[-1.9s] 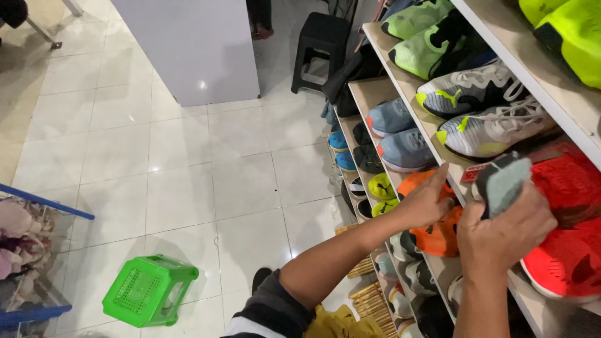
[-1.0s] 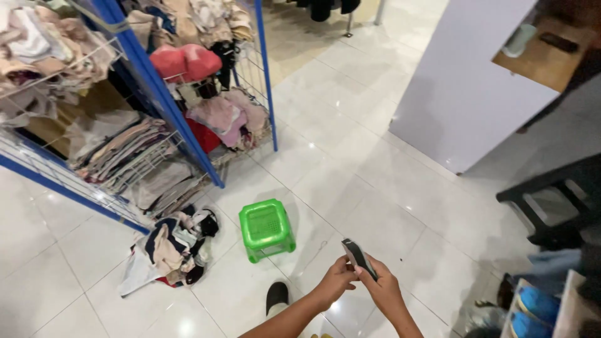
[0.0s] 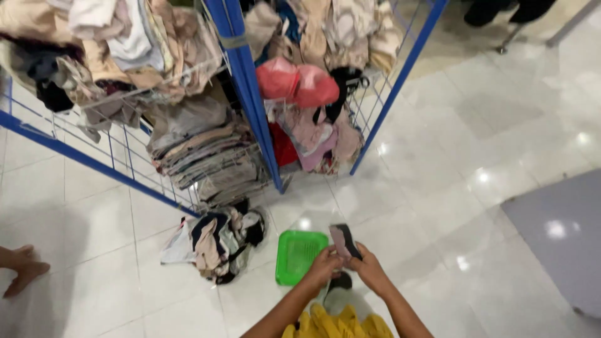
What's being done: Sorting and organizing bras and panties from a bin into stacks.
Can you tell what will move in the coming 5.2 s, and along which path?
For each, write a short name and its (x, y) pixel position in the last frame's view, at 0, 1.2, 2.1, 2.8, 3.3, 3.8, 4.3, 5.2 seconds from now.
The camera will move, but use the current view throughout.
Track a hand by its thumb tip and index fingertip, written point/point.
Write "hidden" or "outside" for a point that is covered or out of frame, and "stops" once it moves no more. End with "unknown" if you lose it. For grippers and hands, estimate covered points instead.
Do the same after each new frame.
smartphone in dark-edged case: (345, 242) (278, 20) outside outside hidden hidden hidden hidden
coral pink bra: (296, 84) (296, 84) (296, 84) (296, 84) (296, 84) (286, 81) (283, 82) (287, 80)
left hand: (341, 257)/(340, 247) (256, 183)/(256, 183) (286, 137)/(289, 130) (303, 114)/(303, 110) (286, 124)/(285, 119) (272, 149)/(274, 146) (249, 171)/(251, 169) (243, 185)/(244, 184)
right hand: (350, 259)/(346, 245) (283, 32)/(285, 26) outside outside outside (281, 110)/(290, 84) (280, 103)/(286, 76) (282, 97)/(292, 73)

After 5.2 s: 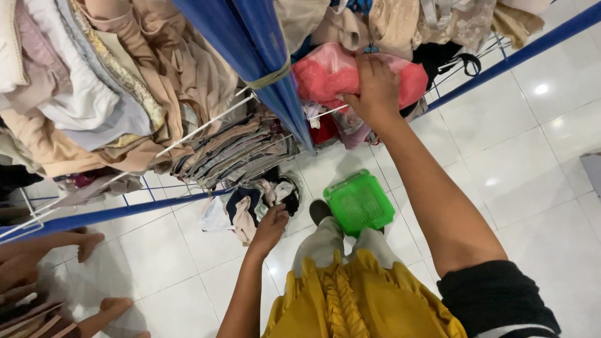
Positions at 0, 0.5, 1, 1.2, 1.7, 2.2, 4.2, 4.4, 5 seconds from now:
coral pink bra: (357, 80) (373, 66) (379, 78) (359, 125) (338, 170) (409, 89) hidden (568, 261) (390, 206)
left hand: (285, 216)/(284, 206) (341, 213)/(337, 202) (334, 197)/(334, 186) (335, 171)/(334, 150) (324, 178)/(332, 156) (390, 143)/(396, 126) (436, 205)/(423, 219) (460, 250)/(432, 262) (319, 191)/(324, 183)
right hand: (340, 97)/(359, 54) (363, 80)/(372, 47) (377, 78)/(378, 74) (377, 138)/(371, 132) (333, 198)/(347, 178) (452, 60)/(476, 46) unknown

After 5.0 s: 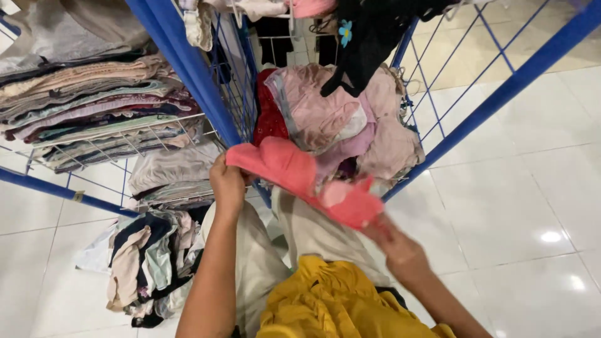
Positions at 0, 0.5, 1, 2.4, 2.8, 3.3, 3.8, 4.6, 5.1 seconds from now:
coral pink bra: (305, 180) (308, 194) (313, 170) (392, 90) (382, 129) (354, 84) stops
pile of assorted panties: (143, 265) (143, 265) (143, 265) (143, 265) (143, 265) (143, 265) (166, 235) (213, 217) (188, 205)
pale peach panties: (126, 269) (126, 269) (126, 269) (126, 269) (126, 269) (126, 269) (146, 237) (248, 207) (232, 184)
navy blue panties: (141, 235) (141, 235) (141, 235) (141, 235) (141, 235) (141, 235) (141, 235) (198, 184) (210, 196)
left hand: (237, 160)/(246, 152) (247, 188)/(262, 176) (296, 191)/(289, 173) (411, 96)/(416, 96) (380, 118)/(380, 118) (160, 226)/(146, 225) (143, 240)/(127, 246) (224, 223)/(224, 219) (196, 214)/(198, 212)
right hand: (395, 242)/(372, 225) (361, 220)/(360, 199) (335, 241)/(339, 211) (393, 107)/(408, 92) (396, 134)/(412, 125) (263, 171)/(261, 156) (207, 210)/(219, 209) (253, 206)/(259, 202) (256, 186)/(261, 184)

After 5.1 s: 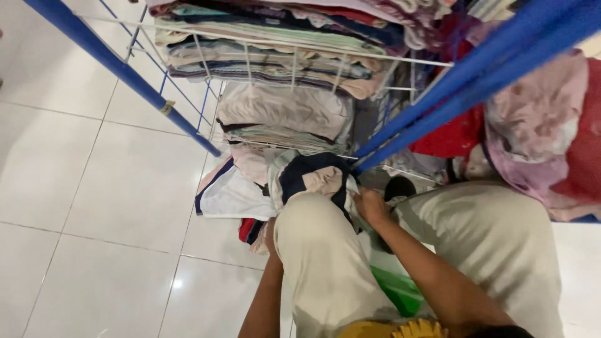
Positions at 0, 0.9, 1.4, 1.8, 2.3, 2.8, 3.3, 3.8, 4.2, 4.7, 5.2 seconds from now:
pile of assorted panties: (268, 192) (291, 226) stops
pale peach panties: (322, 181) (541, 284) outside outside (573, 216) outside (567, 254) (469, 271) (455, 263) stops
navy blue panties: (310, 172) (310, 172) (310, 172) (310, 172) (310, 172) (310, 172) (310, 172) (310, 172) (310, 172) (310, 172) (312, 204)
left hand: (282, 211)/(281, 207) outside outside outside outside (596, 276)/outside (521, 212)/(576, 195) (403, 302)/(435, 286) (396, 304)/(425, 288) (377, 295)/(406, 277) (295, 222)/(282, 217)
right hand: (354, 195)/(356, 193) (597, 285)/(598, 258) outside outside outside outside outside outside outside/(551, 334) (481, 274)/(497, 244) (484, 269)/(497, 246)

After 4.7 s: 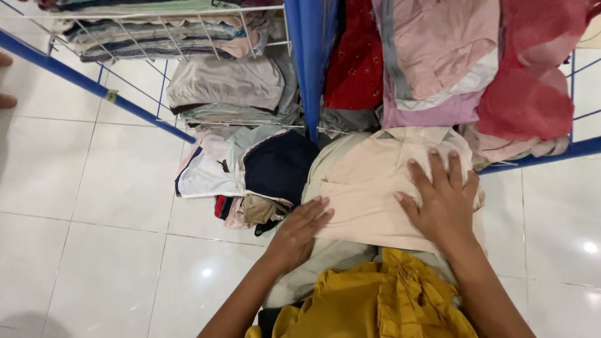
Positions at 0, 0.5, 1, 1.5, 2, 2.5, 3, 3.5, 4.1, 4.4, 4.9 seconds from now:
navy blue panties: (279, 166) (283, 167) (282, 164) (323, 134) (442, 175) (488, 117) (401, 188) (391, 255) stops
white panties with pink trim: hidden hidden hidden (286, 171) (286, 171) (286, 171) (286, 171) (286, 171) (278, 161) stops
left hand: (309, 229)/(328, 207) (262, 183)/(250, 180) (255, 166)/(252, 170) (370, 152)/(362, 141) (354, 190)/(377, 167) (347, 112)/(401, 68) (330, 232)/(352, 219) (360, 240)/(373, 211) (265, 179)/(246, 167) (252, 181)/(241, 179) (257, 149)/(257, 156)
right hand: (399, 197)/(412, 166) (406, 193)/(417, 169) (404, 190)/(414, 166) (392, 182)/(406, 142) (501, 190)/(508, 173) outside (481, 248)/(466, 220) (468, 215)/(467, 184) (415, 200)/(433, 165) (417, 196)/(433, 163) (415, 192)/(430, 160)

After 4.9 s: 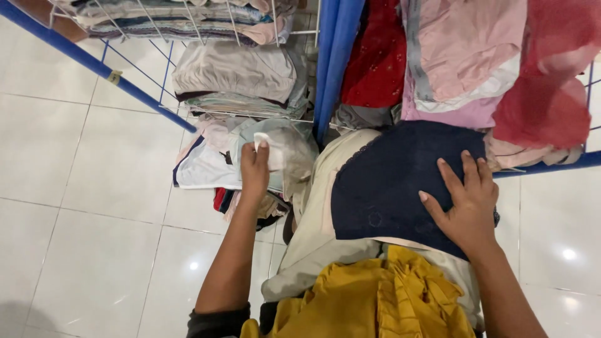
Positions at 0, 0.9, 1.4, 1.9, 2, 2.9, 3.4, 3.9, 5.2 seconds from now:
white panties with pink trim: (285, 155) (452, 124) (398, 190) (410, 204) stops
pale mint green panties: (263, 131) (263, 131) (263, 131) (263, 131) (277, 160) (271, 166) (282, 165) (510, 172) (481, 213)
left hand: (262, 143)/(262, 151) (357, 59)/(380, 64) (338, 221)/(324, 213) (286, 191)/(276, 186) (270, 188)/(256, 183) (236, 178)/(235, 183) (241, 145)/(250, 142) (519, 145)/(522, 156) (397, 230)/(376, 196)
right hand: (423, 195)/(440, 163) outside (484, 262)/(473, 228) (425, 223)/(450, 188) (426, 222)/(451, 188) (454, 232)/(482, 206) (468, 239)/(494, 215) (495, 238)/(574, 195) (526, 290)/(522, 267)

